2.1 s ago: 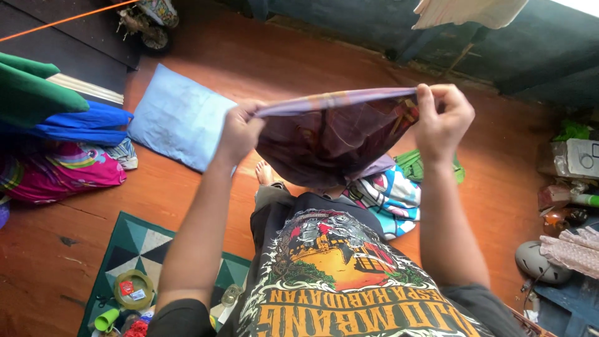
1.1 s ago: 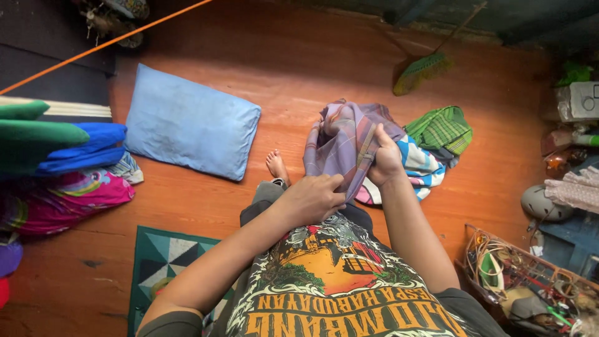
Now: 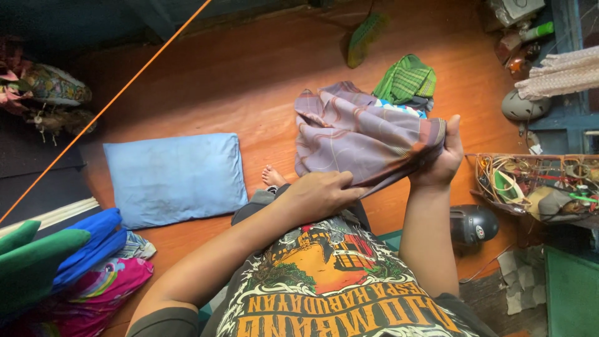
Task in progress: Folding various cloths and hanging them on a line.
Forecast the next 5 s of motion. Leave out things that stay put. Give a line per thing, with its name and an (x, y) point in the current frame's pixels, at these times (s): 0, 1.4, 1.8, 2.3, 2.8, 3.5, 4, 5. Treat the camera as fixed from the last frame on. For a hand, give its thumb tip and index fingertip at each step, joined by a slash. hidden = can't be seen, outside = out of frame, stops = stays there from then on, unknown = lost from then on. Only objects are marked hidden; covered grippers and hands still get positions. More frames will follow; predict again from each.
purple plaid sarong: (360, 139) (218, 164) (201, 164) (200, 168) (194, 181) (191, 104) (198, 121) (235, 125)
left hand: (350, 200)/(367, 188) (174, 174)/(174, 154) (144, 176)/(160, 161) (140, 190)/(151, 165) (162, 181)/(177, 152) (114, 138)/(119, 134) (101, 185)/(104, 185) (196, 143)/(200, 142)
right hand: (459, 117)/(418, 114) (230, 133)/(243, 145) (211, 121)/(214, 137) (218, 124)/(223, 135) (201, 161)/(193, 151) outside (249, 59)/(244, 71) (232, 62)/(234, 73)

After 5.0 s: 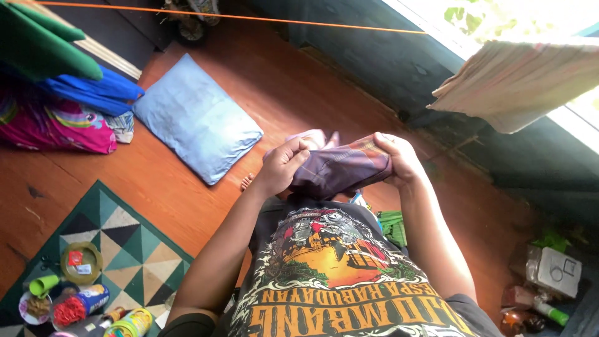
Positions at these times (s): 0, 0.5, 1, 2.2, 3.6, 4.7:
purple plaid sarong: (339, 167) (328, 159) (301, 154) (323, 148) (410, 245) (347, 210)
left hand: (307, 152)/(308, 154) (288, 138)/(293, 142) (262, 141)/(270, 144) (335, 163)/(339, 146) (373, 235)/(377, 232) (348, 196)/(352, 196)
right hand: (378, 132)/(371, 138) (373, 119)/(369, 127) (342, 127)/(342, 115) (379, 157)/(359, 152) (505, 276)/(492, 260) (372, 217)/(386, 196)

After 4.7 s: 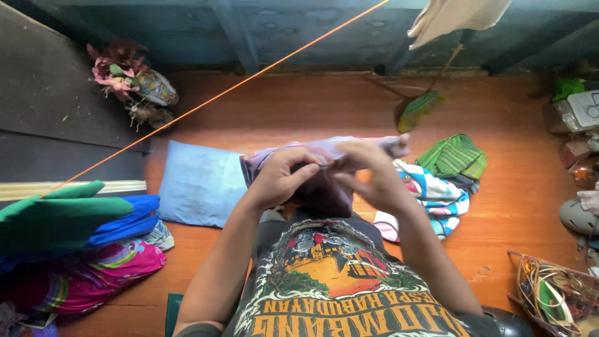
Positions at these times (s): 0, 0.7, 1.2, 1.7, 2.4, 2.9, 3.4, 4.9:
purple plaid sarong: (320, 178) (291, 178) (324, 188) (351, 193) (312, 181) (334, 187) (363, 165) (346, 164)
left hand: (313, 166)/(318, 164) (284, 171)/(278, 169) (329, 188)/(332, 181) (311, 161)/(308, 159) (317, 174)/(317, 169) (313, 166)/(315, 164) (339, 165)/(339, 164) (349, 174)/(342, 158)
right hand: (345, 170)/(345, 145) (319, 157)/(316, 163) (358, 173)/(349, 179) (405, 186)/(403, 190) (341, 186)/(336, 176) (355, 166)/(353, 166) (383, 119)/(377, 125) (345, 170)/(347, 176)

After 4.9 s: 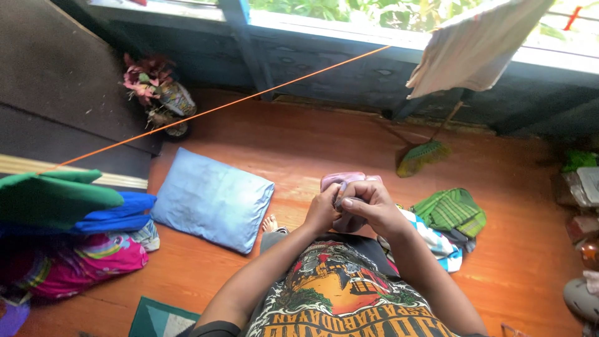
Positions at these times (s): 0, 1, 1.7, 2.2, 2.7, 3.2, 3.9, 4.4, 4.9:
purple plaid sarong: (348, 195) (336, 198) (341, 178) (307, 209) (278, 233) (283, 231) (294, 231) (286, 214) (276, 203)
left hand: (349, 205)/(344, 188) (331, 199)/(330, 197) (293, 173)/(293, 181) (301, 200)/(298, 197) (254, 216)/(253, 218) (237, 209)/(239, 203) (263, 227)/(264, 222) (261, 204)/(249, 210) (262, 205)/(256, 194)
right hand: (348, 200)/(349, 207) (348, 187)/(353, 193) (390, 144)/(391, 145) (313, 198)/(307, 191) (284, 226)/(287, 220) (313, 203)/(312, 213) (308, 201)/(311, 208) (316, 187)/(317, 183) (293, 187)/(289, 180)

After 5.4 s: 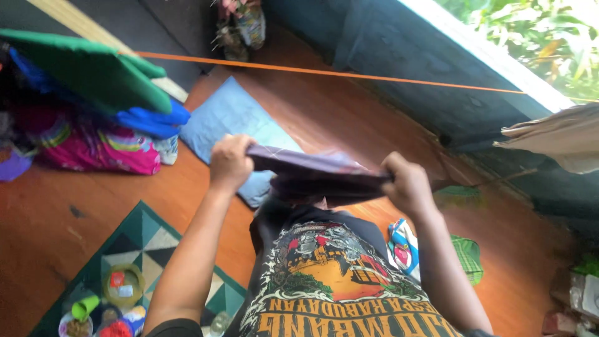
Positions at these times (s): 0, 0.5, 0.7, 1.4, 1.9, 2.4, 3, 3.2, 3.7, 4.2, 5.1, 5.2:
purple plaid sarong: (320, 176) (315, 166) (305, 164) (306, 160) (335, 145) (315, 185) (327, 199) (323, 191) (324, 199) (370, 171) (322, 185) (330, 184)
left hand: (250, 152)/(257, 149) (249, 131)/(252, 127) (250, 136)/(263, 147) (260, 114)/(271, 107) (271, 106)/(278, 104) (263, 155)/(275, 159) (298, 178)/(307, 182) (297, 148)/(311, 148) (316, 164)/(326, 170) (347, 163)/(357, 161) (346, 220)/(357, 203) (350, 219)/(365, 209)
right hand: (384, 176)/(387, 168) (373, 168)/(370, 177) (354, 176)/(357, 187) (370, 199)/(371, 196) (402, 181)/(400, 175) (355, 216)/(354, 208) (359, 235)/(358, 222) (350, 235)/(348, 224) (344, 200)/(340, 191) (365, 205)/(360, 197) (359, 228)/(355, 213) (360, 230)/(354, 214)

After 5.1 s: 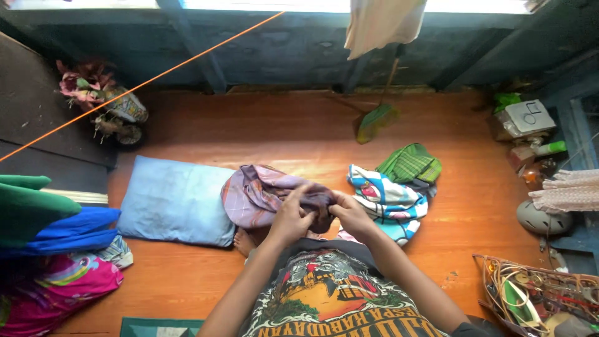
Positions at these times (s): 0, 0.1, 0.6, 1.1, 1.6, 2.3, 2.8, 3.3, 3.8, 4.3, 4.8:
purple plaid sarong: (273, 198) (278, 193) (333, 210) (371, 221) (401, 234) (396, 175) (361, 198) (336, 208) (340, 187) (307, 213) (293, 214)
left hand: (312, 211)/(311, 191) (315, 208)/(320, 191) (317, 188)/(324, 184) (345, 189)/(349, 185) (323, 176)/(327, 177) (268, 124)/(270, 124) (228, 171)/(226, 173) (195, 235)/(192, 234) (172, 182)/(177, 173) (130, 204)/(127, 199) (159, 265)/(160, 266)
right hand: (329, 209)/(317, 199) (329, 210)/(315, 201) (374, 224)/(378, 211) (398, 241)/(412, 240) (518, 266)/(531, 273) (566, 191)/(561, 190) (512, 176)/(509, 173) (486, 198)/(485, 192) (518, 171)/(514, 163) (473, 194)/(465, 183) (432, 213)/(429, 211)

